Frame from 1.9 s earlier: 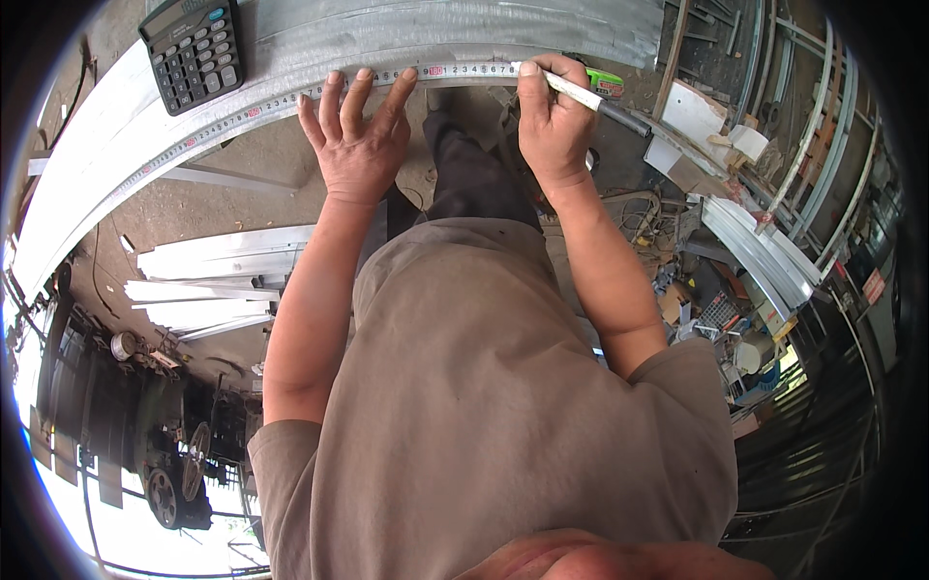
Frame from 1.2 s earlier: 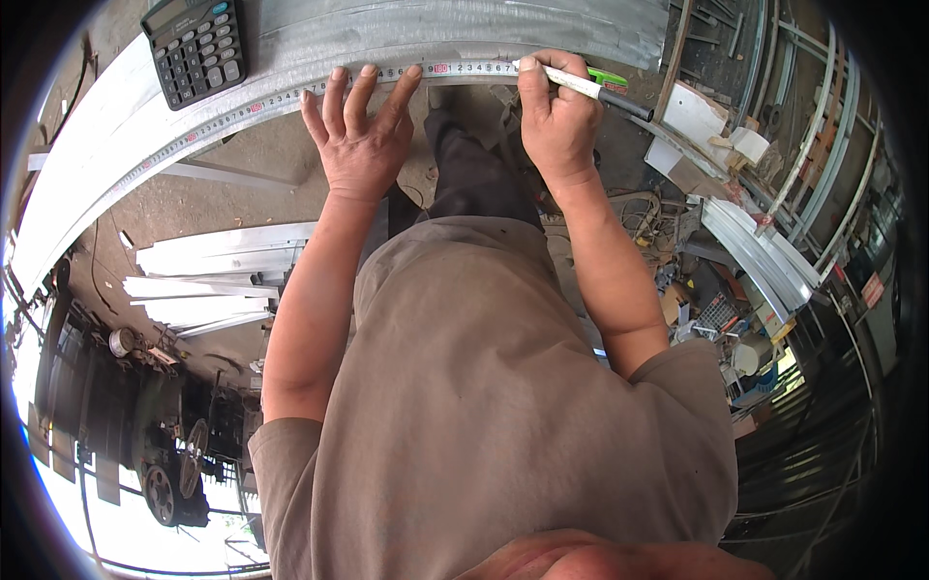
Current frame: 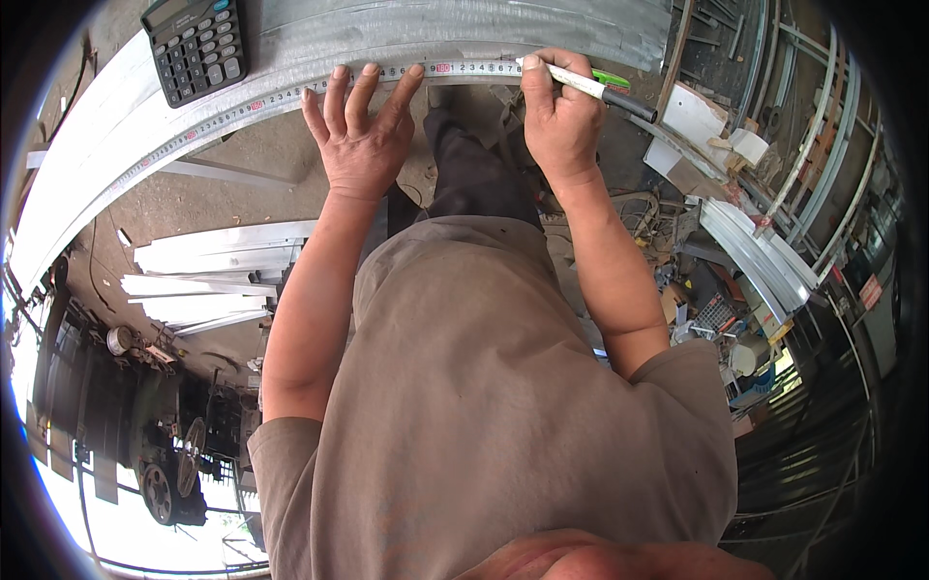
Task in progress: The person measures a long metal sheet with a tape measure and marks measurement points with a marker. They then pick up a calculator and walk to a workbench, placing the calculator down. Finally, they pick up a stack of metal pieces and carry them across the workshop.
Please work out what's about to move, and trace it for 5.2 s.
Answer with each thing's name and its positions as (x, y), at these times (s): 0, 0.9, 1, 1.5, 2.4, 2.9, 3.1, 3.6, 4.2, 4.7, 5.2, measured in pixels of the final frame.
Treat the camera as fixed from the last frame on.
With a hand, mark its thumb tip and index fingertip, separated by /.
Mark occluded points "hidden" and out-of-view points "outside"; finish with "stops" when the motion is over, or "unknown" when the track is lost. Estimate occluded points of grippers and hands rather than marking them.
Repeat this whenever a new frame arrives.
white marker with black cap: (592, 88) (661, 159) (655, 162) (630, 152) (573, 144) (273, 123) (270, 119) (294, 136) (574, 125) (609, 104) (606, 102)
left hand: (394, 107)/(423, 73) (397, 107)/(418, 73) (397, 107)/(417, 73) (400, 108)/(414, 73) (403, 107)/(425, 72) (378, 103)/(394, 66) (379, 102)/(402, 68) (416, 102)/(428, 64) (410, 109)/(428, 74) (396, 105)/(420, 74) (391, 104)/(418, 73)
right hand: (524, 60)/(533, 61) (639, 104)/(650, 90) (635, 109)/(645, 94) (602, 105)/(631, 91) (532, 98)/(558, 66) (289, 117)/(247, 104) (289, 112)/(245, 96) (292, 130)/(265, 114) (544, 98)/(573, 75) (571, 98)/(615, 74) (574, 91)/(616, 69)

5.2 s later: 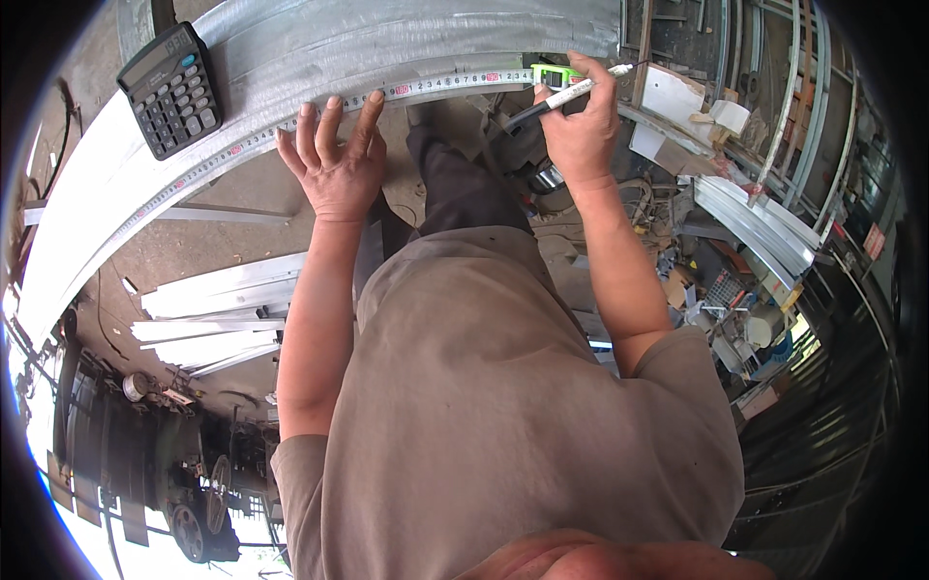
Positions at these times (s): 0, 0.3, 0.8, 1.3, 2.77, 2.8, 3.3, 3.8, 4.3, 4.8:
white marker with black cap: (568, 96) (561, 93) (566, 121) (472, 240) (362, 336) (366, 333) (423, 273) (442, 259) (385, 350) (310, 386)
green tape measure: (556, 78) (547, 77) (553, 97) (450, 223) (350, 334) (354, 331) (407, 271) (410, 266) (351, 351) (283, 365)
left hand: (364, 131)/(383, 97) (365, 131)/(382, 98) (371, 132)/(371, 98) (301, 225)/(296, 200) outside outside outside (270, 565)/(183, 494) (315, 361)/(326, 275) (259, 382)/(277, 345)
right hand: (535, 90)/(571, 62) (530, 89)/(566, 59) (532, 108)/(568, 89) (441, 226)/(467, 211) (351, 336)/(339, 332) (355, 332)/(342, 328) (401, 284)/(394, 263) (406, 285)/(404, 241) (365, 382)/(344, 359) (287, 384)/(270, 384)

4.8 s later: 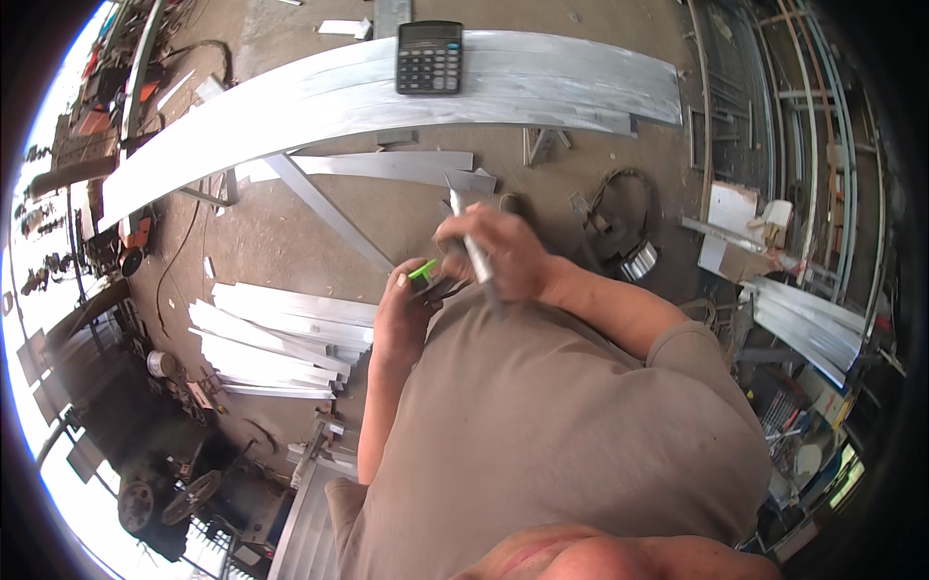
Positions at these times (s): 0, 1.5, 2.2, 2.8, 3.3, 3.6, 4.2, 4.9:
white marker with black cap: (476, 252) (209, 232) (153, 329) (102, 304) (86, 257) (82, 223) (78, 146) hidden
green tape measure: (424, 275) (252, 334) (181, 384) (116, 351) (92, 302) (79, 269) (70, 177) (79, 78)
black desk calculator: (430, 58) (242, 284) (170, 354) (109, 329) (89, 273) (78, 234) (73, 150) (87, 64)
left hand: (396, 275)/(424, 260) (248, 318)/(262, 297) (183, 373)/(191, 360) (121, 346)/(125, 334) (96, 295)/(100, 291) (86, 269)/(89, 263) (76, 170)/(80, 170) (84, 74)/(90, 70)
right hand: (448, 254)/(448, 228) (208, 253)/(221, 250) (156, 340)/(161, 336) (102, 314)/(107, 311) (85, 263)/(89, 259) (79, 227)/(84, 226) (76, 148)/(80, 148) (89, 57)/(93, 54)

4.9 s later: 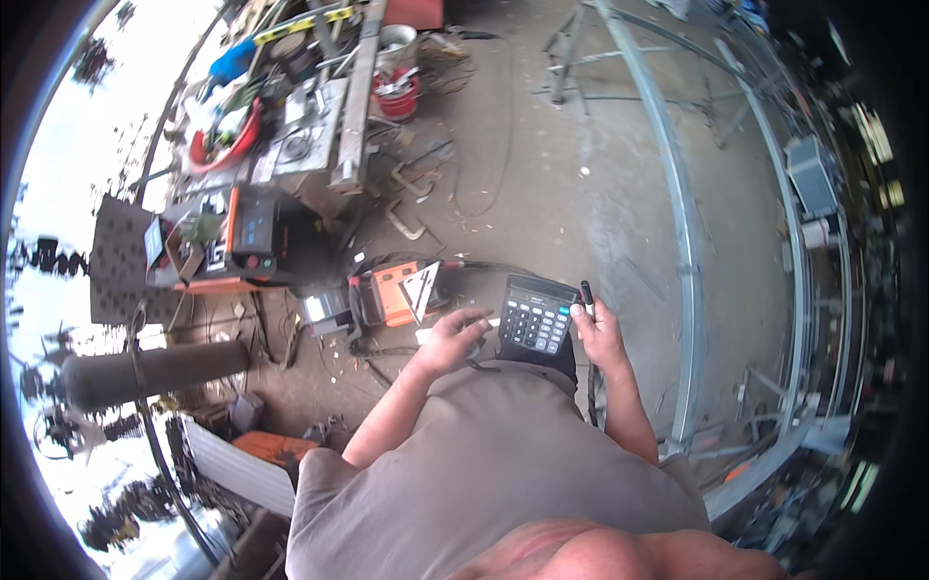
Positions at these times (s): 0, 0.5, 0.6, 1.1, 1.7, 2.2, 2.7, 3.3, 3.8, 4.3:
white marker with black cap: (589, 306) (502, 113) (501, 87) (483, 61) (464, 64) (448, 50) (442, 47) (433, 51) hidden hidden
green tape measure: (473, 333) hidden hidden hidden hidden hidden (287, 155) (280, 149) (280, 149) hidden
black desk calculator: (537, 315) (478, 134) (484, 105) (361, 65) (331, 95) stops
left hand: (484, 324)/(486, 310) (455, 147)/(451, 149) (459, 121)/(458, 124) (346, 92)/(343, 102) (317, 120)/(314, 134) (302, 148)/(309, 159) (281, 166)/(280, 178) (314, 182)/(311, 194) (533, 144)/(534, 148) (625, 139)/(620, 143)
right hand: (572, 307)/(571, 301) (493, 117)/(487, 119) (492, 94)/(485, 99) (475, 64)/(473, 72) (455, 66)/(456, 74) (440, 53)/(442, 61) (435, 53)/(438, 60) (431, 57)/(433, 63) (494, 75)/(493, 77) (518, 74)/(517, 78)

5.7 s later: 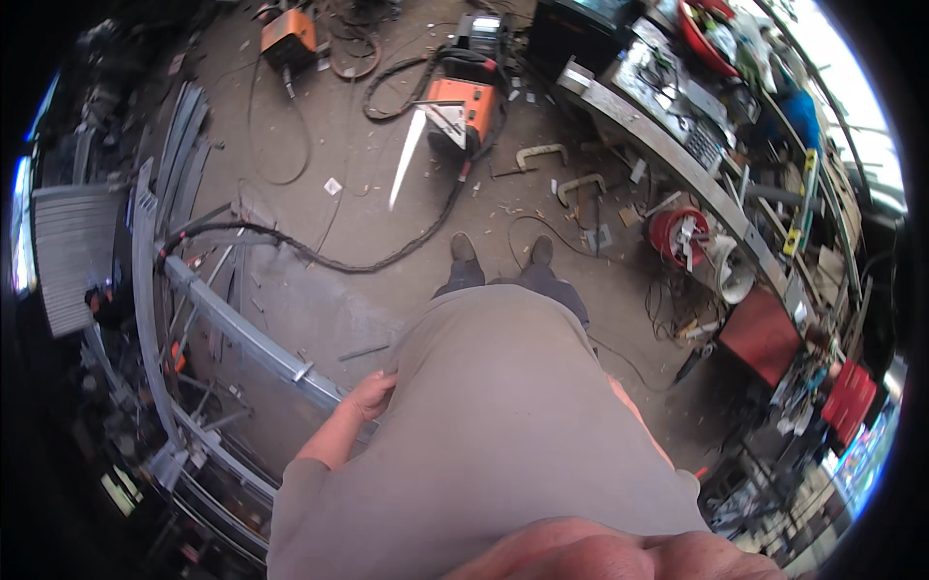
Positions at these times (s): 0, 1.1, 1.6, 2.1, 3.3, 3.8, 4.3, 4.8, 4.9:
white marker with black cap: hidden hidden hidden (319, 106) hidden (174, 142) (157, 156) (154, 167) (152, 175)
stack of long silver metal tubes: (147, 290) (147, 290) (147, 290) (147, 290) (147, 290) (147, 290) (156, 246) (161, 242) (162, 242)
left hand: (392, 365)/(401, 357) (408, 316)/(413, 316) (392, 298)/(401, 299) (297, 250)/(309, 254) (300, 251)/(309, 247) (223, 247)/(235, 250) (154, 229)/(170, 232) stops
right hand: (588, 377)/(580, 372) (507, 193)/(519, 198) (408, 144)/(415, 146) (319, 119)/(329, 120) (237, 163)/(248, 157) (175, 152)/(181, 150) (154, 165)/(165, 160) (152, 176)/(162, 171) (150, 183)/(160, 179)

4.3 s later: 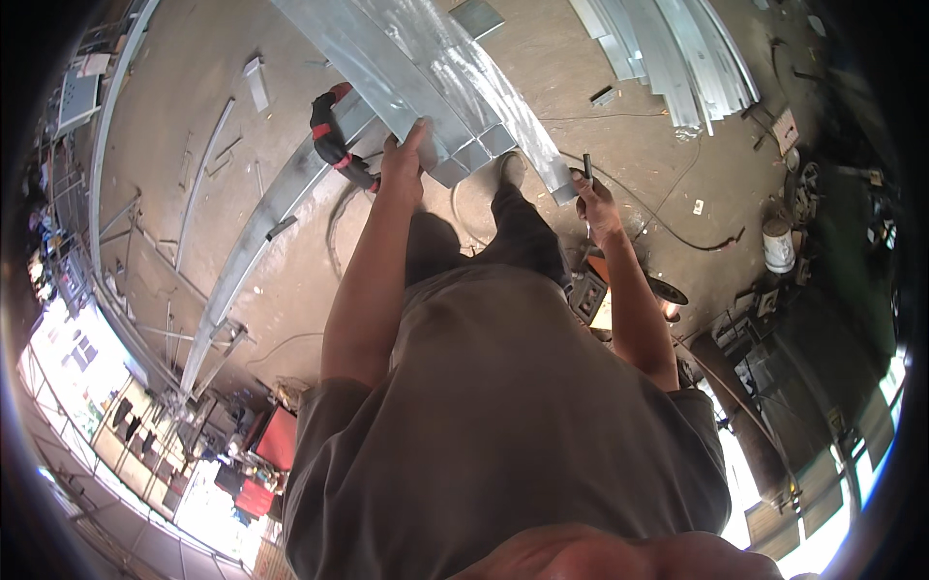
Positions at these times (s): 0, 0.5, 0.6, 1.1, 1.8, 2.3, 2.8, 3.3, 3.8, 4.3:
white marker with black cap: (588, 181) (574, 160) (564, 144) (547, 110) (543, 107) (545, 107) (545, 107) (547, 108) (550, 106) (558, 95)
stack of long silver metal tubes: (414, 51) (414, 69) (415, 71) (422, 78) (428, 87) (433, 91) (434, 91) (435, 89) (403, 45) outside
left hand: (418, 121)/(409, 126) (424, 117)/(409, 121) (426, 117)/(408, 121) (430, 117)/(407, 123) (429, 117)/(407, 121) (432, 118)/(414, 116) (429, 122)/(416, 112) (430, 123)/(414, 115) (434, 123)/(415, 119) (452, 114)/(406, 112)
right hand: (573, 173)/(567, 177) (552, 159)/(548, 167) (543, 144)/(539, 152) (522, 110)/(527, 127) (520, 107)/(524, 127) (521, 108)/(527, 125) (520, 107)/(534, 125) (525, 110)/(525, 122) (528, 110)/(529, 112) (542, 100)/(548, 109)

